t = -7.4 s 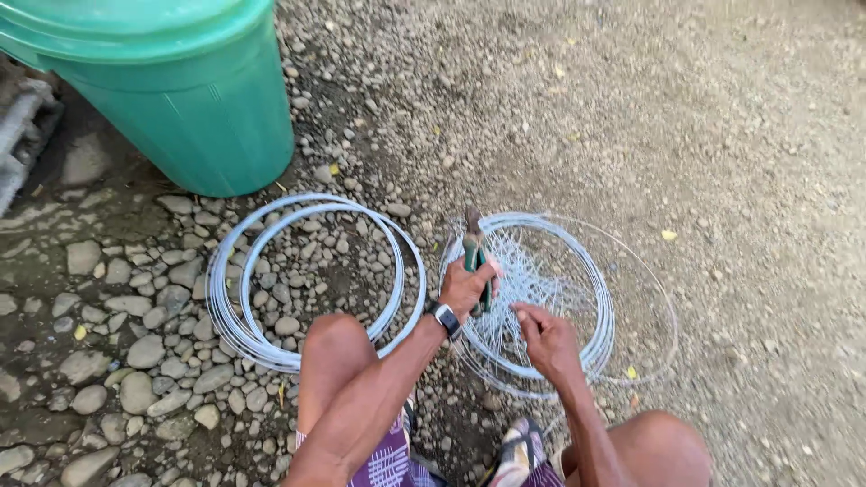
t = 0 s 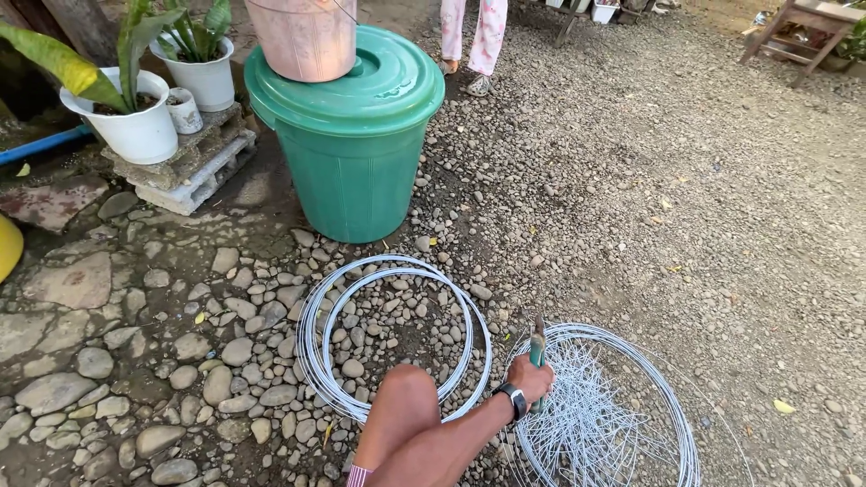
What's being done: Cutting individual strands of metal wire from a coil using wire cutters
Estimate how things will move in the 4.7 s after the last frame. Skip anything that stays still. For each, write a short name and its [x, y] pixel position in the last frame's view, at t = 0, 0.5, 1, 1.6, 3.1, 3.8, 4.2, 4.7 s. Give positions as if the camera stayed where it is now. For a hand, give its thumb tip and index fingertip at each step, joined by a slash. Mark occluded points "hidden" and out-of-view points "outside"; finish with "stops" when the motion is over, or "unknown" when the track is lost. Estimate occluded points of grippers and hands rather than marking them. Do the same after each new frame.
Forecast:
green-handled wire cutters: [537, 349] [539, 348] [534, 366] [560, 368] [592, 469] [604, 462] [610, 470] [618, 473]
long loose wire strand: hidden hidden [732, 437] [760, 471] outside outside outside outside
left hand: [551, 374]/[550, 365] [555, 372]/[551, 366] [551, 374]/[546, 381] [580, 388]/[578, 386] outside [586, 483]/[581, 476] outside/[578, 486] outside

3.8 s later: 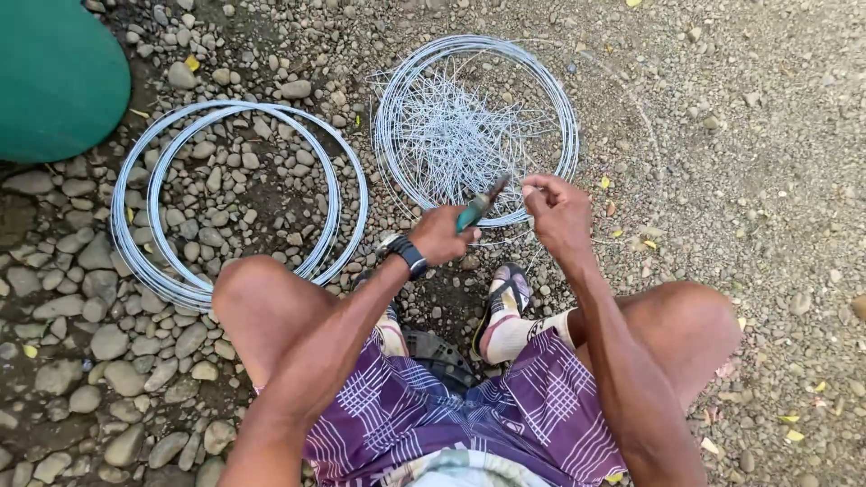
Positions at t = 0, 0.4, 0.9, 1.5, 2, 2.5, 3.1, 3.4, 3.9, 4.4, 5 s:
green-handled wire cutters: [480, 206] [488, 210] [495, 207] [483, 213] [499, 201] [497, 198] [485, 152] [462, 129] [487, 142] [407, 139] [146, 117]
long loose wire strand: [655, 142] [652, 151] [706, 134] [716, 165] [724, 146] [625, 137] [624, 125] [536, 248] [591, 106] [418, 156] [152, 104]
left hand: [472, 236]/[469, 231] [480, 240]/[469, 242] [494, 234]/[478, 236] [474, 242]/[468, 231] [495, 232]/[487, 234] [477, 222]/[475, 213] [503, 182]/[498, 179] [477, 163]/[482, 167] [479, 190]/[495, 191] [413, 126]/[432, 134] [164, 148]/[132, 92]
right hand: [528, 192]/[523, 182] [530, 187]/[524, 182] [531, 191]/[524, 186] [546, 238]/[539, 253] [552, 226]/[547, 233] [546, 210]/[531, 215] [504, 173]/[504, 177] [419, 230]/[413, 231] [426, 207]/[433, 203] [531, 112]/[544, 49] [440, 261]/[456, 217]

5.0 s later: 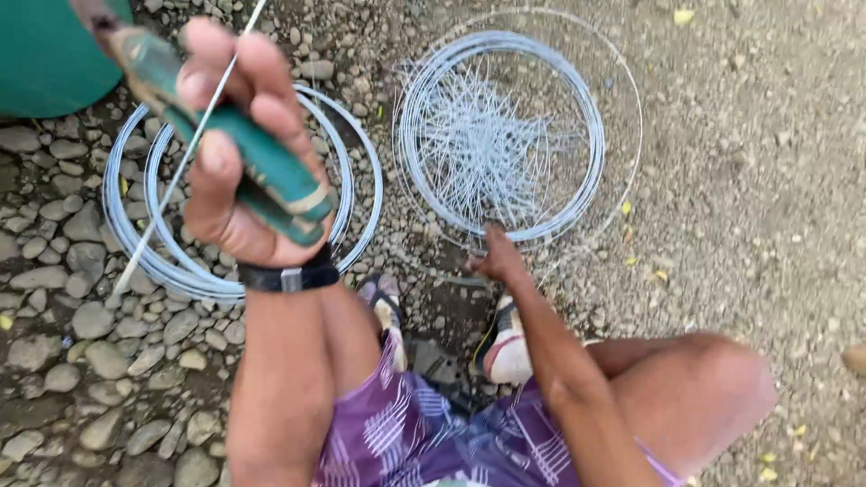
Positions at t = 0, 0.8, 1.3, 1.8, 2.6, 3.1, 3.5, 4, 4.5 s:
green-handled wire cutters: [203, 122] [214, 70] [184, 98] [186, 113] [250, 136] [248, 124] [247, 114] [246, 102] [213, 110]
single coil of metal wire: [502, 138] [506, 134] [512, 131] [517, 114] [481, 136] stops
long loose wire strand: [210, 108] [335, 21] [283, 23] [243, 52] [428, 49] [467, 105] [486, 133] [407, 38] [357, 59]
left hand: [218, 157]/[190, 94] [194, 97]/[211, 57] [158, 118]/[180, 61] [177, 106]/[187, 75] [238, 126]/[251, 92] unknown
right hand: [465, 266]/[485, 223] [475, 238]/[482, 230] [473, 229]/[490, 221] [499, 174]/[514, 186] [622, 159]/[620, 154] [601, 159]/[608, 152] [674, 185]/[673, 201] [568, 158]/[583, 134] [469, 271]/[468, 231]

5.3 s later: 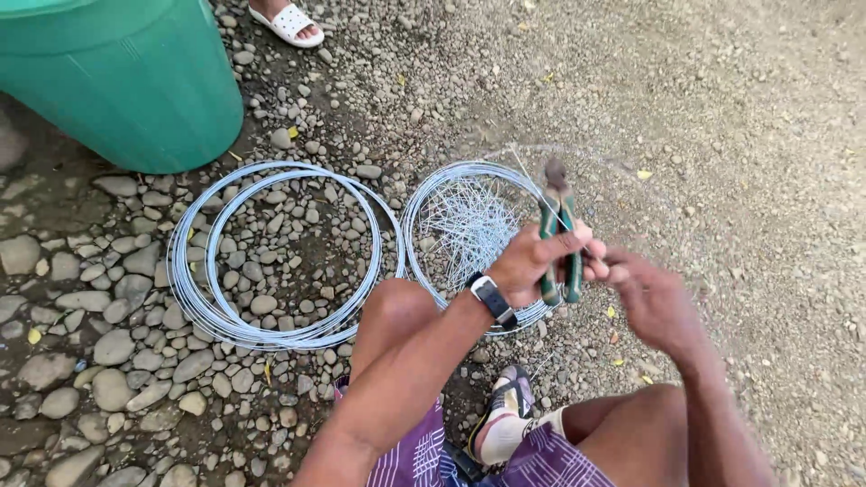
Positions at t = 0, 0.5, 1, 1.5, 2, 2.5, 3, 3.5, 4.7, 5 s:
green-handled wire cutters: [558, 227] [527, 266] [523, 267] [503, 278] [509, 293] [480, 287] [516, 313] [525, 319] [526, 329] [521, 330]
long loose wire strand: [541, 193] [599, 252] [555, 296] [706, 263] [677, 254] [618, 251] [626, 276] [635, 280] stops
left hand: [579, 231]/[586, 244] [554, 270]/[550, 266] [542, 258]/[543, 270] [523, 284]/[519, 294] [509, 319]/[500, 328] [475, 308]/[471, 306] [505, 338]/[495, 336] [521, 340]/[509, 337] [525, 349]/[510, 352] [522, 357]/[507, 360]
right hand: [631, 267]/[611, 269] [609, 302]/[596, 289] [565, 319]/[554, 320] [587, 323]/[598, 320] [568, 322]/[593, 300] [564, 301]/[559, 304] [553, 303]/[553, 303] [548, 314]/[546, 315] [551, 319]/[549, 322] [552, 323]/[547, 325]

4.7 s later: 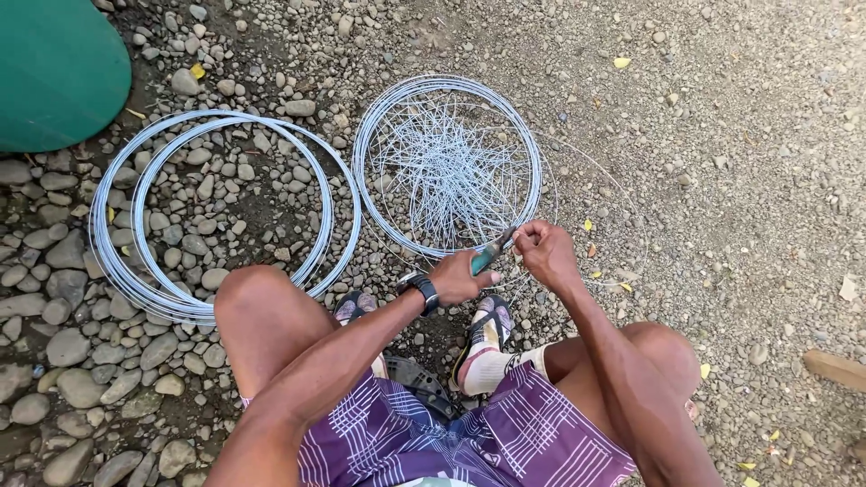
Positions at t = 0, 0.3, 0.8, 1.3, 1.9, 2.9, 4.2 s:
green-handled wire cutters: [491, 252] [487, 253] [467, 270] [474, 203] [445, 219] [455, 241] [468, 236]
long loose wire strand: [612, 179] [611, 182] [640, 184] [571, 172] [568, 138] [620, 136] [580, 146]
left hand: [492, 274]/[477, 278] [489, 282]/[475, 286] [452, 289]/[443, 286] [480, 238]/[474, 234] [467, 222]/[473, 232] [464, 267]/[451, 279] [466, 265]/[453, 267]
right hand: [516, 239]/[514, 242] [518, 243]/[513, 245] [520, 248]/[515, 256] [510, 199]/[496, 203] [505, 199]/[501, 197] [508, 249]/[552, 196] [507, 210]/[503, 215]

